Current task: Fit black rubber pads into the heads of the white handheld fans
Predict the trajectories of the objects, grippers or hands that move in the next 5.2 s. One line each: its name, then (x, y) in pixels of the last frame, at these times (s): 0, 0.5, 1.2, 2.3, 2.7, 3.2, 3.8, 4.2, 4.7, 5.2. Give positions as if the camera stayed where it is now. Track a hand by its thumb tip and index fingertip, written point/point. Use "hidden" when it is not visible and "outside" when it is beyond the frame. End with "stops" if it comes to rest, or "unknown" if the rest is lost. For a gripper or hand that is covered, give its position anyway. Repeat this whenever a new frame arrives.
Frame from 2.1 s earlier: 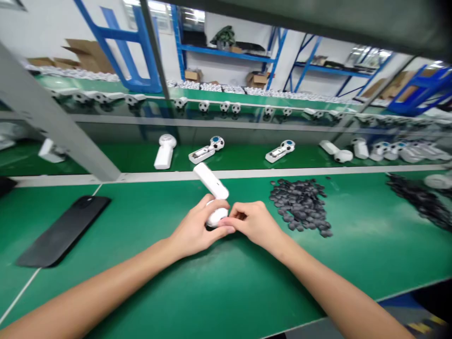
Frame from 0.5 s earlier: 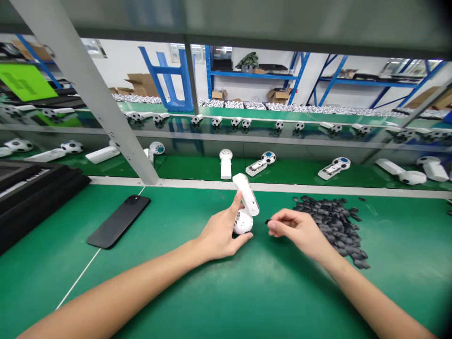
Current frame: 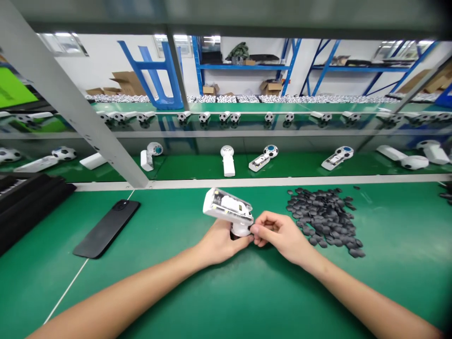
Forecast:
white handheld fan: (231, 211) (236, 217) (272, 285) (265, 157) stops
white handheld fan: (150, 155) (150, 155) (150, 155) (195, 154) (208, 162) (261, 208) (306, 225) (288, 216) (250, 224) (254, 223)
black rubber pad: hidden hidden hidden hidden hidden hidden hidden (297, 205) (266, 212) (262, 216)
left hand: (252, 237)/(250, 229) (264, 240)/(260, 233) (276, 322)/(279, 291) (200, 152)/(194, 152) (216, 159)/(215, 157) (267, 208)/(260, 206) (295, 241)/(273, 239) (293, 247)/(278, 194) (262, 201)/(255, 194) (276, 223)/(259, 196)
right hand: (252, 228)/(255, 233) (253, 233)/(263, 239) outside/(259, 271) (347, 198)/(348, 200) (341, 196)/(348, 199) (350, 180)/(350, 181) (298, 199)/(291, 202) (302, 205)/(295, 206) (269, 214)/(270, 219) (265, 219)/(268, 217)

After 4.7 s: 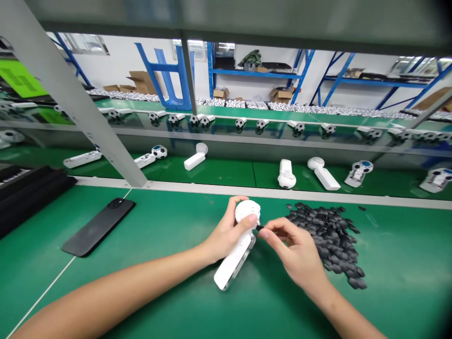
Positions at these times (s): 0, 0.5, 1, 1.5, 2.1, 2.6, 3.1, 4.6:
white handheld fan: (238, 243) (240, 240) (235, 244) (255, 247) (260, 250) (259, 250) (266, 224) (282, 225)
left hand: (256, 216)/(250, 206) (269, 241)/(254, 208) (268, 237)/(254, 213) (265, 235)/(259, 223) (267, 229)/(258, 216) (266, 229)/(257, 216) (268, 234)/(255, 199) (271, 235)/(268, 204)
right hand: (262, 231)/(264, 235) (258, 235)/(261, 233) (260, 232)/(263, 237) (299, 211)/(293, 212) (350, 209)/(345, 204) (350, 209)/(344, 209) (295, 219)/(296, 222) (367, 208)/(367, 204)

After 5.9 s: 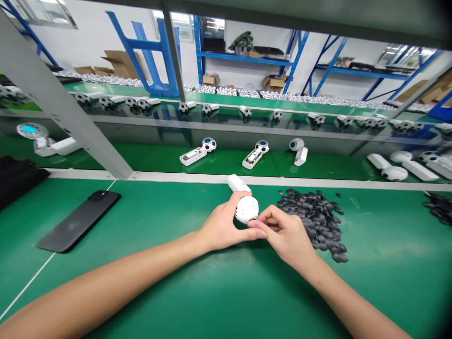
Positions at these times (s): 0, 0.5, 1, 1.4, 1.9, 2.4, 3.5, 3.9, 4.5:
white handheld fan: (244, 200) (244, 201) (243, 200) (242, 202) (242, 204) (242, 201) (249, 196) (253, 197) (254, 202)
left hand: (266, 235)/(251, 197) (266, 235)/(252, 198) (261, 232)/(250, 199) (253, 224)/(250, 205) (253, 225)/(249, 203) (253, 223)/(250, 204) (261, 240)/(259, 218) (258, 230)/(259, 221) (256, 229)/(256, 224)
right hand: (252, 223)/(261, 228) (253, 222)/(262, 228) (252, 222)/(255, 221) (329, 198)/(328, 201) (335, 222)/(344, 220) (313, 210)/(314, 212) (252, 228)/(262, 235) (280, 217)/(274, 216) (340, 232)/(344, 234)

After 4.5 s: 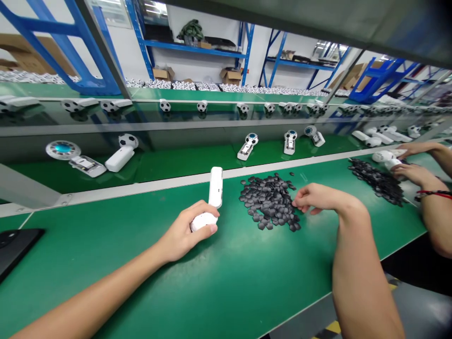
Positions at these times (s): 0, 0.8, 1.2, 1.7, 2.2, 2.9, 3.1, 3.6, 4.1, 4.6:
white handheld fan: (212, 200) (211, 197) (202, 189) (204, 188) (218, 195) (186, 182) (143, 162) (73, 163) (166, 164) (166, 164)
pile of black rubber pads: (269, 201) (269, 201) (269, 201) (269, 201) (269, 201) (269, 201) (269, 201) (269, 201) (269, 201) (261, 205)
left hand: (216, 225)/(217, 220) (217, 224)/(206, 184) (213, 216)/(194, 179) (214, 218)/(208, 197) (215, 224)/(215, 201) (202, 201)/(200, 197) (173, 178)/(172, 174) (120, 170)/(104, 170) (113, 166)/(94, 165) (107, 166)/(95, 166)
right hand: (293, 206)/(296, 207) (268, 204)/(273, 207) (222, 226)/(224, 229) (219, 221)/(220, 226) (210, 220)/(221, 220) (239, 187)/(232, 196) (277, 162)/(265, 169) (276, 171)/(269, 173) (263, 178)/(264, 179) (267, 168)/(256, 178)

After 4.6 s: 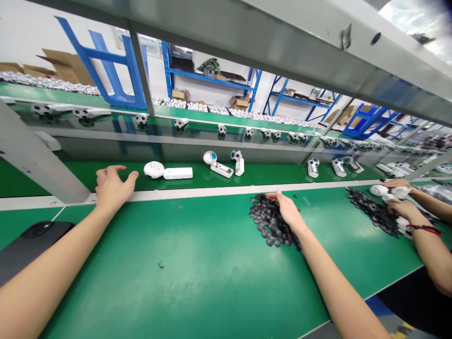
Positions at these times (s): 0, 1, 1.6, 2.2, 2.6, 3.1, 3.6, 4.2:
pile of black rubber pads: (274, 220) (268, 224) (256, 224) (241, 235) (237, 244) (224, 253) (237, 241) (242, 238)
left hand: (137, 171)/(125, 170) (138, 173)/(128, 171) (214, 224)/(219, 212) (213, 218)/(215, 208) (178, 193)/(192, 193) (208, 258)/(213, 231) (246, 266)/(238, 219) (227, 245)/(223, 213)
right hand: (277, 189)/(265, 196) (207, 241)/(209, 218) (266, 192)/(260, 188) (243, 199)/(226, 202) (175, 249)/(179, 225) (276, 225)/(274, 212) (251, 229)/(252, 207) (232, 216)/(219, 208)

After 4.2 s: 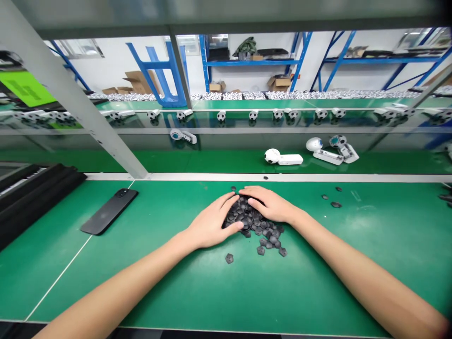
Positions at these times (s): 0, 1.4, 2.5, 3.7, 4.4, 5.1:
pile of black rubber pads: (251, 218) (278, 215) (257, 207) (238, 211) (239, 216) (259, 217)
left hand: (242, 224)/(241, 196) (282, 208)/(279, 206) (226, 181)/(228, 199) (221, 191)/(231, 185) (200, 176)/(224, 184) (234, 208)/(236, 191)
right hand: (249, 199)/(238, 191) (285, 205)/(292, 211) (266, 172)/(265, 182) (244, 187)/(244, 176) (251, 187)/(243, 196) (286, 174)/(277, 177)

